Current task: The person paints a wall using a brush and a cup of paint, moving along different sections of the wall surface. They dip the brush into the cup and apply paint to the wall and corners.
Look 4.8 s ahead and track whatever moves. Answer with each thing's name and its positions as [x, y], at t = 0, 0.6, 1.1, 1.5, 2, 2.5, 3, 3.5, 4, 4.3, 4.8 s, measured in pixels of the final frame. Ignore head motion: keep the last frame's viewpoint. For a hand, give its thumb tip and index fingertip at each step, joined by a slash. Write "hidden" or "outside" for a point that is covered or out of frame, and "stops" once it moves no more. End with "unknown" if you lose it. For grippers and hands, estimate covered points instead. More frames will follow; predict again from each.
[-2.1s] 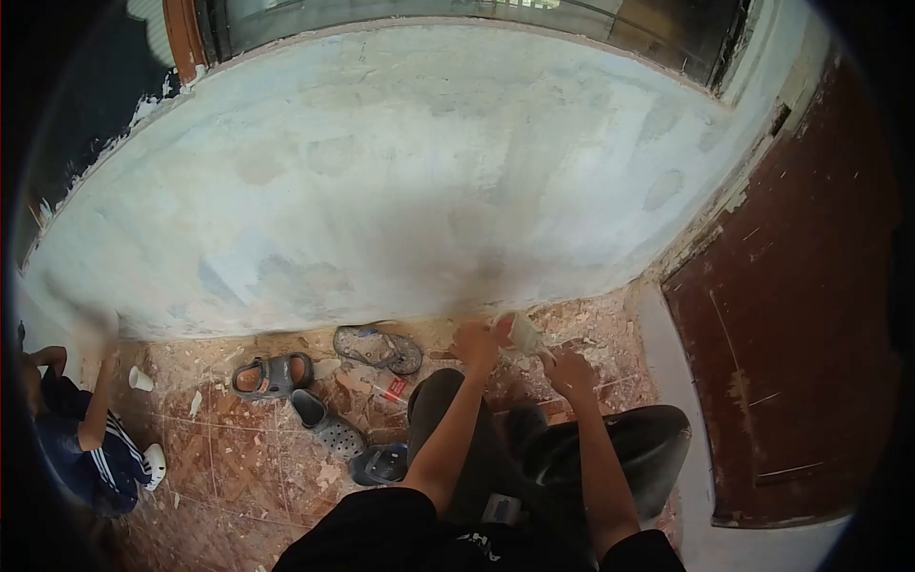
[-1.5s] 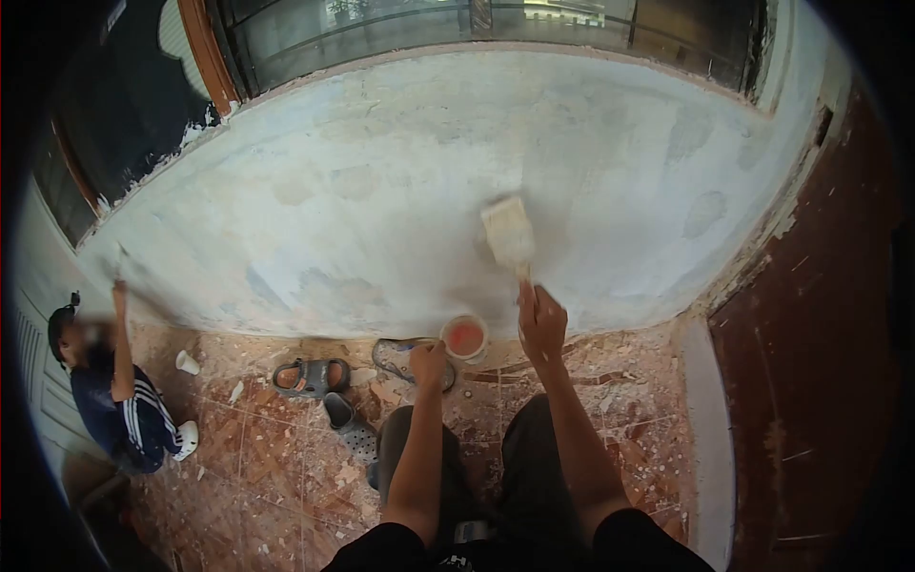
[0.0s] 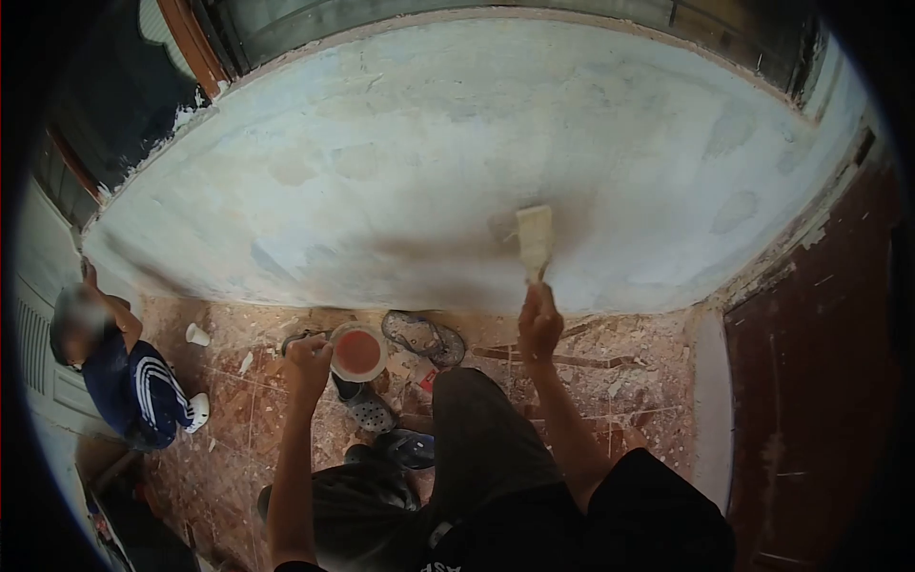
wide paintbrush with red-tipped handle: [535, 246] [534, 267] [535, 200] [523, 263] [523, 271] [519, 210] [530, 169] [602, 135] [590, 129] [604, 125] [551, 156]
plastic paint cup with red bottom: [357, 352] [327, 377] [314, 380] [317, 376] [317, 390] [316, 393] [313, 393] [306, 391] [308, 390] stops
left hand: [327, 348]/[324, 344] [302, 377]/[292, 377] [285, 383]/[280, 380] [286, 378]/[283, 375] [293, 391]/[284, 396] [290, 393]/[283, 401] [286, 396]/[282, 401] [279, 395]/[274, 400] [281, 393]/[275, 398] stops
right hand: [531, 288]/[529, 281] [533, 300]/[548, 288] [529, 232]/[525, 236] [519, 296]/[513, 310] [519, 291]/[513, 319] [517, 235]/[510, 272] [529, 201]/[518, 246] [593, 175]/[575, 221] [579, 170]/[572, 201] [589, 177]/[588, 206] [550, 194]/[558, 223]

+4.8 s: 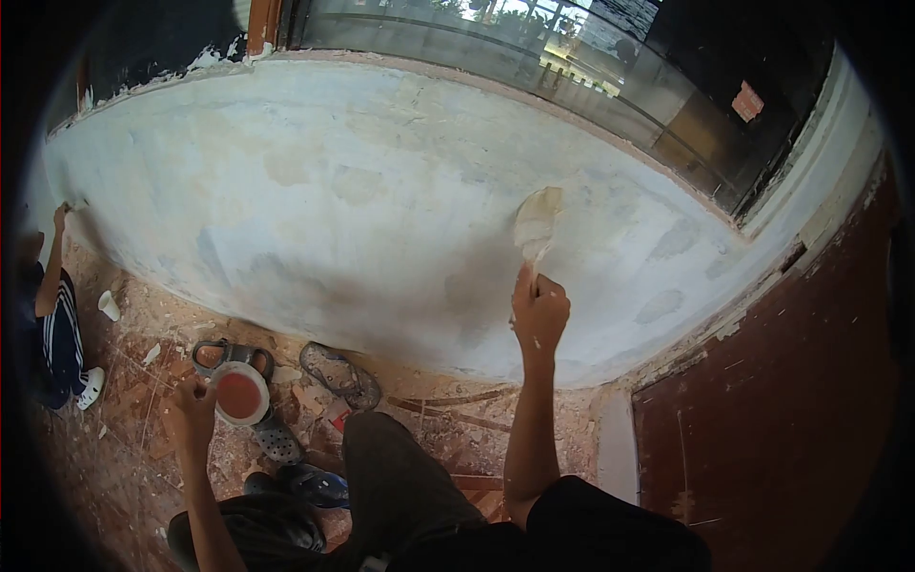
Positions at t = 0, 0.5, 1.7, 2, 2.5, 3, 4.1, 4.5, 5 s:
wide paintbrush with red-tipped handle: [535, 235] [523, 256] [448, 287] [311, 350] [254, 377] [260, 386] [458, 231] [464, 242] [444, 277]
plastic paint cup with red bottom: [239, 395] [237, 399] [247, 381] [241, 363] [238, 375] [255, 385] [237, 372] stops
left hand: [210, 391]/[199, 395] [207, 396]/[198, 398] [216, 378]/[210, 381] [211, 365]/[208, 366] [232, 374]/[230, 380] [239, 381]/[234, 382] [206, 378]/[209, 380] [196, 387]/[199, 389] [199, 380]/[201, 382]
right hand: [526, 266]/[525, 291] [507, 280]/[487, 311] [436, 312]/[429, 333] [341, 365]/[361, 398] [250, 391]/[264, 387] [274, 408]/[281, 401] [447, 269]/[437, 296] [455, 280]/[442, 312] [440, 308]/[435, 338]

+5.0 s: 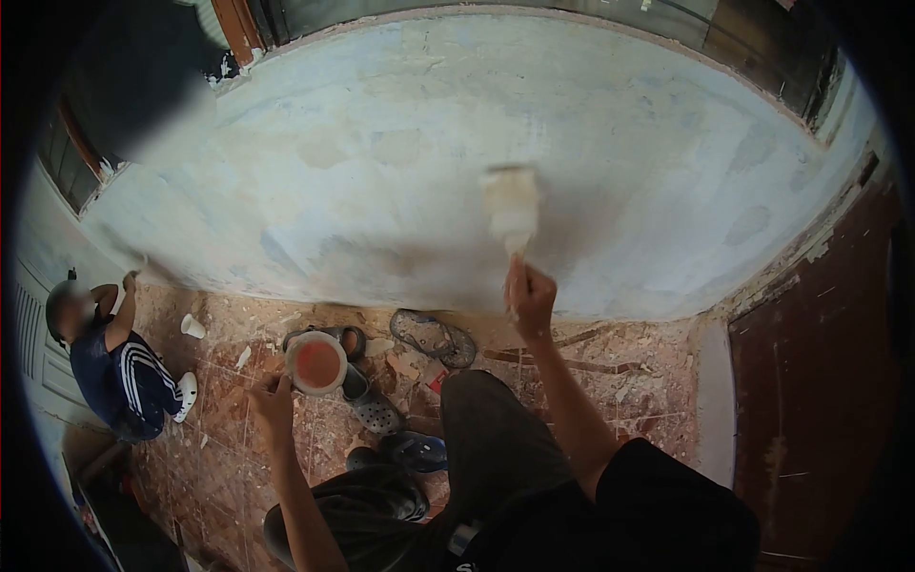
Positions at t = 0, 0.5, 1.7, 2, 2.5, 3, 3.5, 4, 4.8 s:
wide paintbrush with red-tipped handle: [513, 222] [549, 236] [511, 242] [528, 223] [518, 261] [515, 177] [502, 197] [515, 270] [486, 283]
plastic paint cup with red bottom: [316, 363] [319, 364] [329, 383] [323, 385] [330, 380] [335, 377] [329, 366] [317, 365] [313, 361]
left hand: [284, 375]/[286, 376] [286, 375]/[289, 374] [296, 389]/[295, 387] [291, 390]/[291, 388] [297, 385]/[296, 383] [302, 381]/[302, 378] [296, 371]/[297, 372] [283, 373]/[286, 375] [278, 372]/[281, 371]
right hand: [515, 256]/[515, 288] [542, 274]/[537, 292] [504, 275]/[518, 266] [522, 262]/[518, 262] [512, 287]/[506, 302] [510, 210]/[501, 234] [499, 239]/[490, 260] [504, 294]/[498, 315] [487, 303]/[483, 327]

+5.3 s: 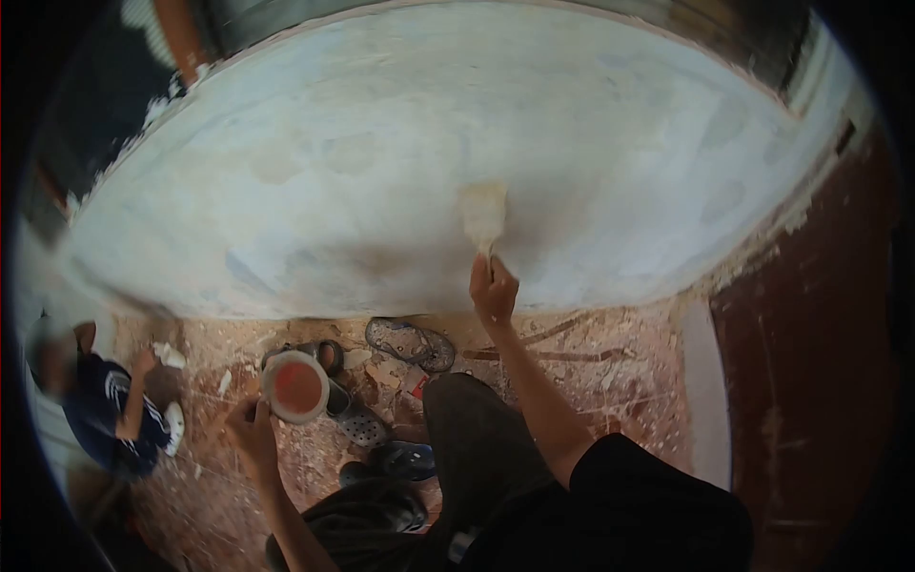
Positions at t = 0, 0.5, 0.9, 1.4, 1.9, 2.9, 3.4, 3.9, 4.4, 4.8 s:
wide paintbrush with red-tipped handle: [485, 225] [467, 232] [475, 291] [330, 380] [347, 312] [403, 159] [411, 159] [432, 182] [398, 176] [362, 139]
plastic paint cup with red bottom: [296, 386] [305, 386] [301, 389] [303, 384] [316, 387] [305, 390] [302, 393] [304, 382] [310, 370] [306, 373]
left hand: [261, 403]/[262, 401] [272, 397]/[273, 398] [265, 403]/[268, 403] [275, 391]/[272, 392] [298, 392]/[298, 399] [275, 408]/[277, 403] [270, 408]/[270, 404] [273, 394]/[273, 392] [276, 378]/[277, 377] [274, 379]/[275, 379]
right hand: [481, 255]/[481, 273] [471, 272]/[471, 291] [476, 314]/[472, 331] [359, 381]/[389, 371] [331, 396]/[339, 389] [403, 215]/[408, 227] [405, 205]/[406, 217] [429, 225]/[434, 233] [389, 218]/[395, 234] [352, 191]/[359, 214]

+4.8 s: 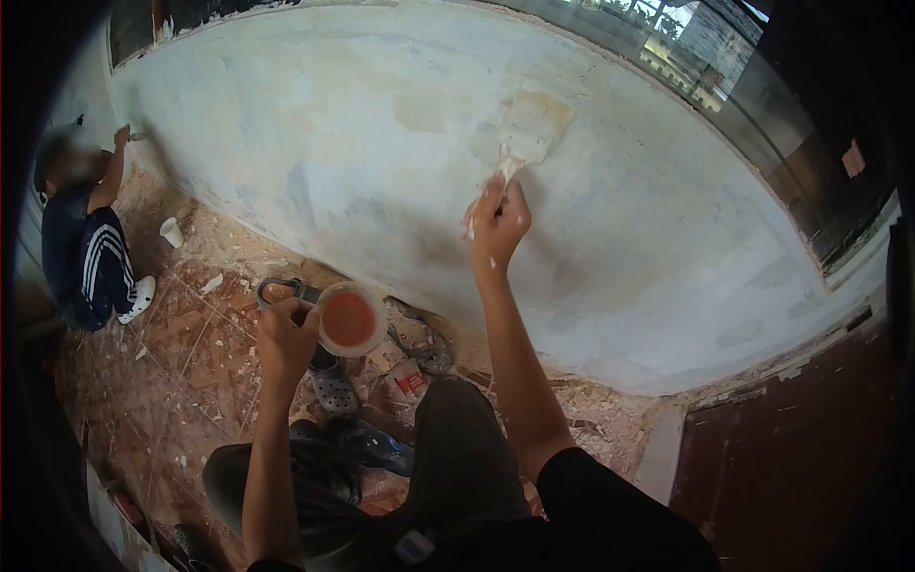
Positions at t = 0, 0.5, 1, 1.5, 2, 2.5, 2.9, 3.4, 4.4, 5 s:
wide paintbrush with red-tipped handle: [525, 143] [517, 169] [540, 209] [581, 229] [594, 219] [561, 223] [524, 261] [532, 226] [500, 286] [470, 188]
plastic paint cup with red bottom: [349, 319] [350, 318] [348, 319] [357, 322] [357, 319] [357, 318] [356, 317] [354, 318] [339, 328] [332, 338]
left hand: [313, 309]/[310, 309] [313, 309]/[310, 308] [312, 311]/[309, 310] [320, 311]/[317, 314] [319, 309]/[318, 311] [319, 306]/[315, 308] [318, 305]/[315, 308] [317, 307]/[314, 310] [301, 320]/[297, 319] [293, 331]/[291, 330]
right hand: [491, 180]/[484, 203] [486, 211]/[476, 232] [513, 249]/[497, 271] [551, 268]/[544, 286] [579, 260]/[578, 283] [547, 266]/[549, 287] [513, 294]/[520, 301] [512, 253]/[502, 277] [487, 307]/[482, 324] [456, 229]/[453, 258]

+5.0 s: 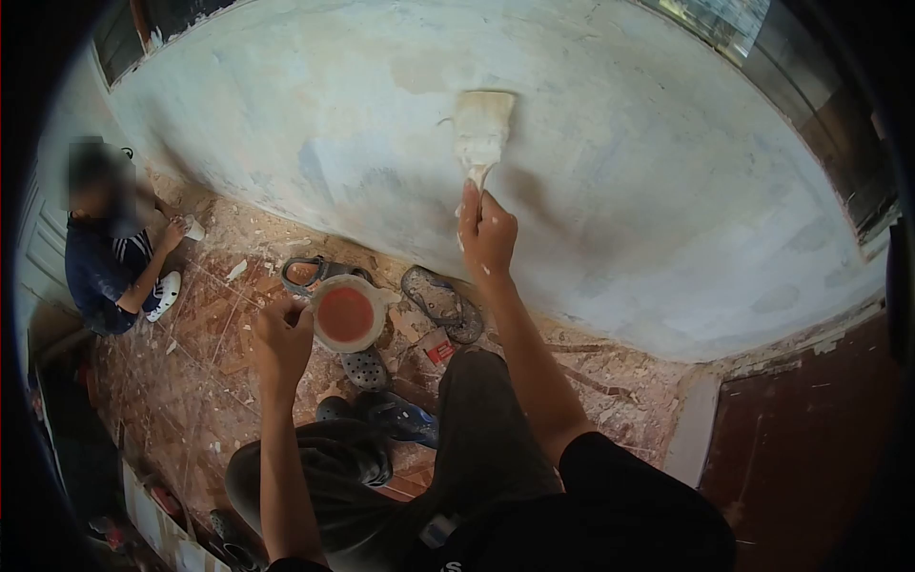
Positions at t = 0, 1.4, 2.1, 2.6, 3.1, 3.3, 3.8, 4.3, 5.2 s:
wide paintbrush with red-tipped handle: [480, 146] [488, 283] [445, 282] [434, 301] [435, 305] [433, 304] [409, 295] [454, 205] [484, 230]
plastic paint cup with red bottom: [346, 313] [361, 308] [442, 291] [432, 306] stops
left hand: [305, 310]/[304, 308] [339, 301]/[333, 306] [428, 297]/[426, 295] [418, 312]/[416, 312] [403, 320]/[404, 323] stops
right hand: [469, 190]/[469, 220] [504, 304]/[517, 328] [451, 298]/[452, 295] [441, 314]/[442, 307] [452, 305]/[469, 301] [446, 309]/[459, 303] [418, 301]/[418, 286] [459, 244]/[437, 232] [476, 268]/[461, 266]

